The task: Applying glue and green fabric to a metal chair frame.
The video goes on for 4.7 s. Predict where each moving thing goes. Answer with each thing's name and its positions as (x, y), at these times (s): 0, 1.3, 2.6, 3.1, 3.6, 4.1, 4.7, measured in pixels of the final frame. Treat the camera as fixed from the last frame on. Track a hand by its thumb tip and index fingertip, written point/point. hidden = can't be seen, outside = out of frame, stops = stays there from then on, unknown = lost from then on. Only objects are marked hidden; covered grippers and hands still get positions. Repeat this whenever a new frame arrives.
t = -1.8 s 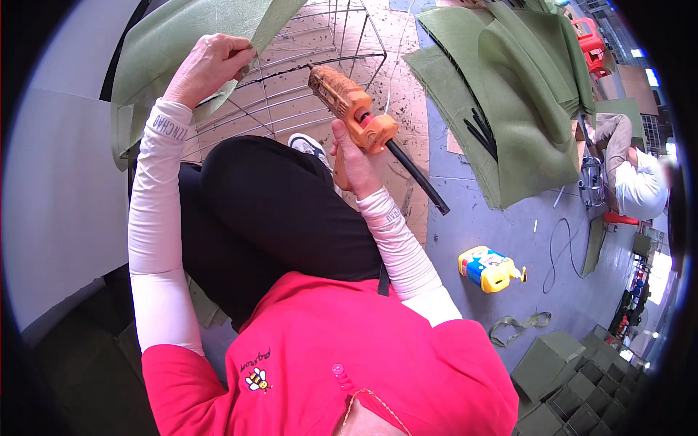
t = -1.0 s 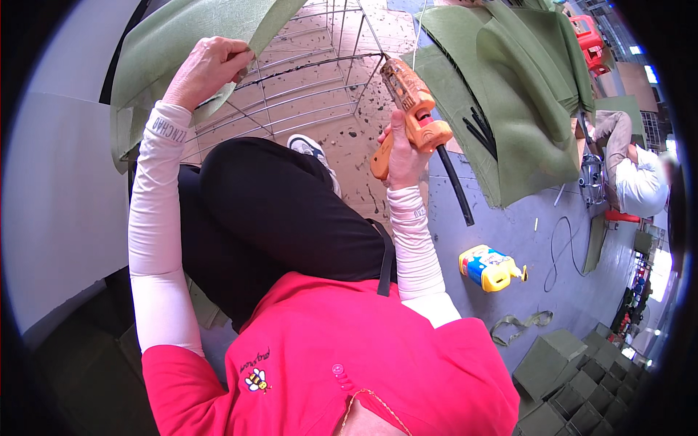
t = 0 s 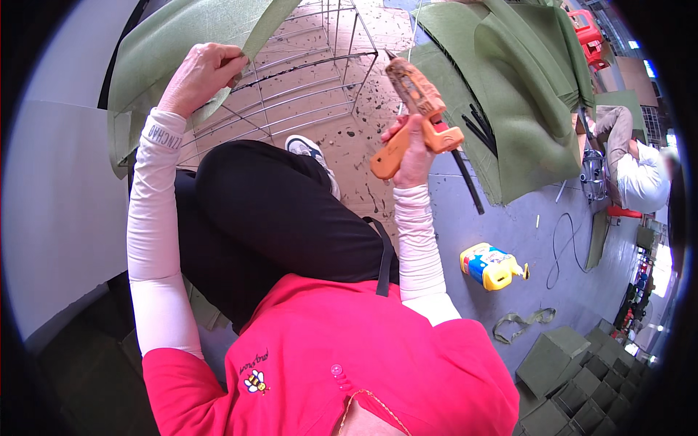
orange hot glue gun: (421, 105) (404, 171) stops
green mesh fabric sheet: (185, 38) (247, 33) (243, 37) (255, 28) (252, 26) (251, 32) (243, 33)
left hand: (244, 58)/(239, 67) (268, 96)/(268, 88) (344, 64)/(342, 56) (374, 64)/(367, 57) (357, 65)/(358, 49) (347, 65)/(343, 62) (329, 75)/(328, 50)
right hand: (414, 118)/(404, 119) (385, 52)/(389, 55) (383, 61)/(384, 64) (381, 57)/(389, 55) (374, 65)/(374, 55) (371, 63)/(366, 51) (332, 84)/(344, 47)

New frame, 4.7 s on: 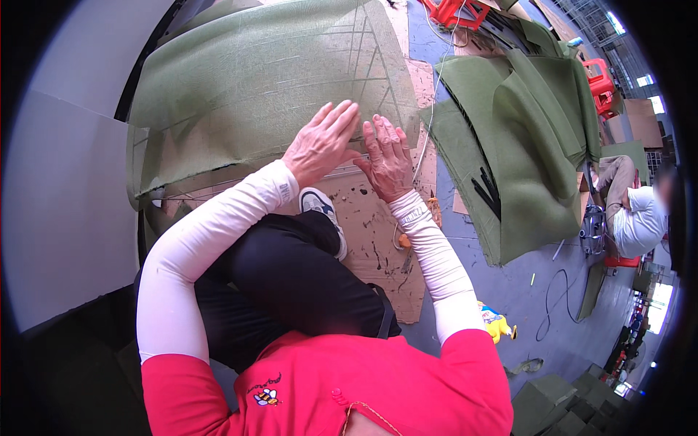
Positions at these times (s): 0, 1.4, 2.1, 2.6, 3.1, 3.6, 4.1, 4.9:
green mesh fabric sheet: (273, 89) (259, 87) (254, 84) (246, 90) (252, 86) (256, 81) (262, 81) (240, 86)
left hand: (353, 148)/(355, 121) (334, 148)/(334, 114) (295, 146)/(298, 125) (298, 162)/(290, 117) (271, 149)/(278, 125) stops
right hand: (354, 157)/(371, 121) (359, 152)/(375, 119) (339, 159)/(355, 118) (326, 146)/(320, 124) (325, 146)/(321, 126) (326, 160)/(333, 109) (352, 144)/(360, 110) (300, 150)/(292, 125)

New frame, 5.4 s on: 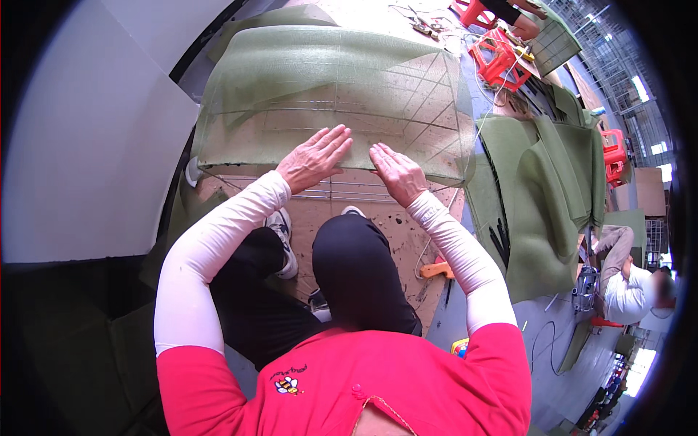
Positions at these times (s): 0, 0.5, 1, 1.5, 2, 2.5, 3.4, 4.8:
green mesh fabric sheet: (333, 98) (328, 98) (332, 99) (364, 99) (369, 100) (364, 101) (354, 101) (362, 105)
left hand: (339, 173)/(350, 139) (340, 169)/(351, 140) (307, 175)/(319, 138) (288, 162)/(305, 135) (273, 165)/(290, 136) (260, 160)/(277, 135) (253, 177)/(250, 129) (261, 169)/(271, 132)
right hand: (376, 171)/(375, 151) (357, 177)/(364, 137) (348, 170)/(345, 145) (311, 174)/(316, 136) (311, 164)/(306, 143) (311, 164)/(306, 144) (331, 163)/(322, 143) (374, 177)/(384, 138)

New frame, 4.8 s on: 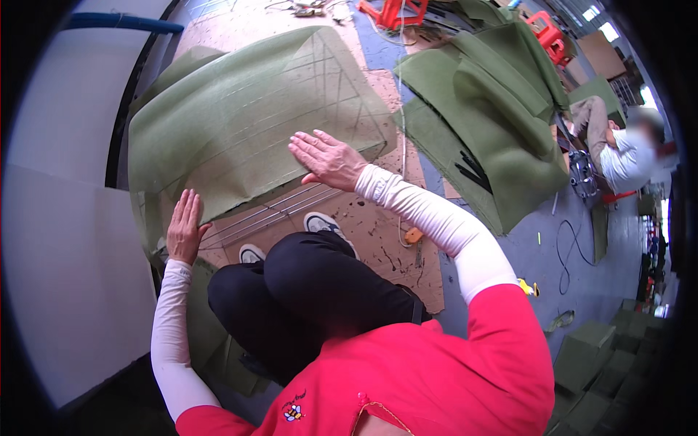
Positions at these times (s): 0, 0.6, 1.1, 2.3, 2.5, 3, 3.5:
green mesh fabric sheet: (256, 125) (262, 118) (249, 118) (217, 138) (220, 139) (238, 130) (241, 121)
left hand: (207, 228)/(196, 194) (282, 203)/(269, 155) (281, 191)/(279, 157) (226, 219)/(207, 186) (221, 229)/(199, 190) (206, 238)/(180, 202) (249, 208)/(229, 171)
right hand: (299, 185)/(289, 145) (318, 181)/(308, 132) (337, 172)/(326, 133) (308, 178)/(290, 153) (307, 179)/(289, 154) (298, 190)/(283, 154) (248, 213)/(230, 173)

